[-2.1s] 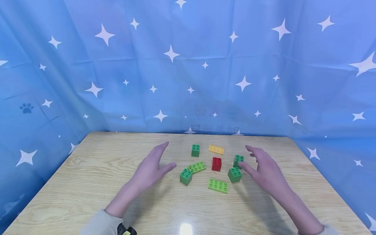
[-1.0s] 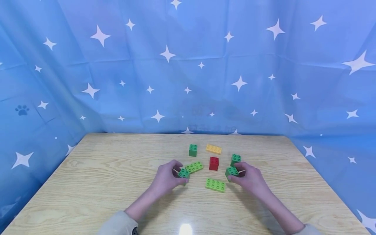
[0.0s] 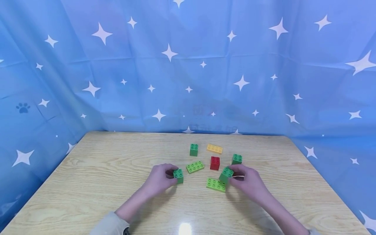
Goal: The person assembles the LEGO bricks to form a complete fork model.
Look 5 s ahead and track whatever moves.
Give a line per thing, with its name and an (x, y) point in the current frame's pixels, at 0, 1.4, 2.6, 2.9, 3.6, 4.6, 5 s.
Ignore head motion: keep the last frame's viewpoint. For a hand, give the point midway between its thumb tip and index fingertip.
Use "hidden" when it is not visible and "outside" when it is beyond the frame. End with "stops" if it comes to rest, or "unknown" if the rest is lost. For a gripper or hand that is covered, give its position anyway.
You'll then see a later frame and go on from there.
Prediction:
green square brick: (179, 176) (179, 180) (191, 189) stops
green square brick: (226, 175) (194, 196) (190, 199) stops
left hand: (183, 176) (184, 179) (196, 187) stops
right hand: (232, 175) (199, 196) stops

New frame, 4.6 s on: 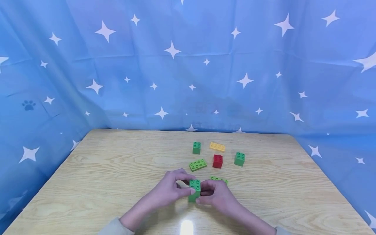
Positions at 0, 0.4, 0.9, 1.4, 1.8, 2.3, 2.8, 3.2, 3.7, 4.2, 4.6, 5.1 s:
green square brick: (195, 187) (195, 186) (194, 187) (194, 188) (194, 187) (191, 186) (169, 172) (155, 163) (151, 165) stops
green square brick: (193, 197) (193, 197) (193, 198) (193, 198) (193, 198) (190, 197) (169, 182) (156, 175) (151, 175) stops
left hand: (201, 187) (201, 186) (198, 191) (198, 191) (198, 191) (195, 190) (173, 174) (158, 165) (154, 166) (152, 165) (150, 158) (168, 159)
right hand: (200, 195) (200, 195) (200, 195) (200, 195) (201, 193) (198, 191) (177, 176) (163, 168) (159, 169) (168, 166) (189, 165) (219, 175)

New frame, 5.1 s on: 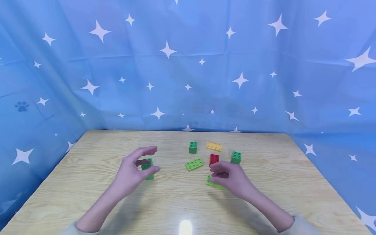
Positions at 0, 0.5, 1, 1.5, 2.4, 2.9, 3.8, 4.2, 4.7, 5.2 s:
lime green flat plate: (194, 164) (194, 164) (194, 164) (195, 164) (188, 173) (190, 178) stops
left hand: (163, 159) (184, 163) (195, 164) (197, 165) (190, 175) (190, 178) (193, 180) stops
right hand: (215, 174) (226, 178) (225, 180) (224, 182) (223, 182) (221, 180) (218, 181) stops

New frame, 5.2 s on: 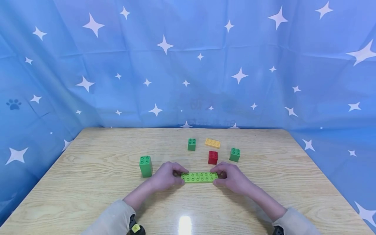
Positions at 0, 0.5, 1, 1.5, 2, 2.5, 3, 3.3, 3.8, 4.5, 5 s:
green square brick: (234, 155) (234, 155) (234, 155) (234, 155) (234, 155) (235, 155) (232, 158) (228, 161) (219, 172) (216, 173) (216, 173)
right hand: (216, 178) (216, 178) (225, 166) (243, 146) (240, 150) (239, 152) (237, 155) (234, 159) (224, 169) (220, 171) (220, 172)

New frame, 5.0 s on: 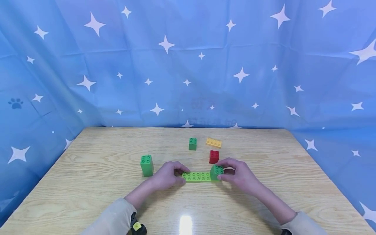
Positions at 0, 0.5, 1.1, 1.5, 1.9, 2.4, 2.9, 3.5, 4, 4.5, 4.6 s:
red square brick: (214, 157) (214, 157) (214, 157) (214, 157) (214, 157) (214, 157) (214, 157) (214, 156) (213, 154) (207, 157) (206, 159)
right hand: (221, 172) (220, 172) (219, 172) (219, 173) (219, 173) (222, 159) (225, 150) (218, 154) (217, 152) (212, 155) (211, 156)

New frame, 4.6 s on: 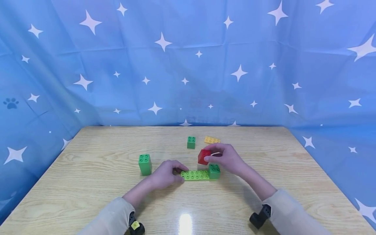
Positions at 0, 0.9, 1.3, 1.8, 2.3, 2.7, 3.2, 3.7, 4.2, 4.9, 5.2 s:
red square brick: (204, 157) (201, 169) stops
left hand: (191, 176) (191, 176) (191, 176) (191, 176) (191, 176) (191, 176) (190, 175) (191, 175) (190, 175) (190, 145) (193, 138)
right hand: (209, 155) (206, 168) (205, 169) (205, 169) stops

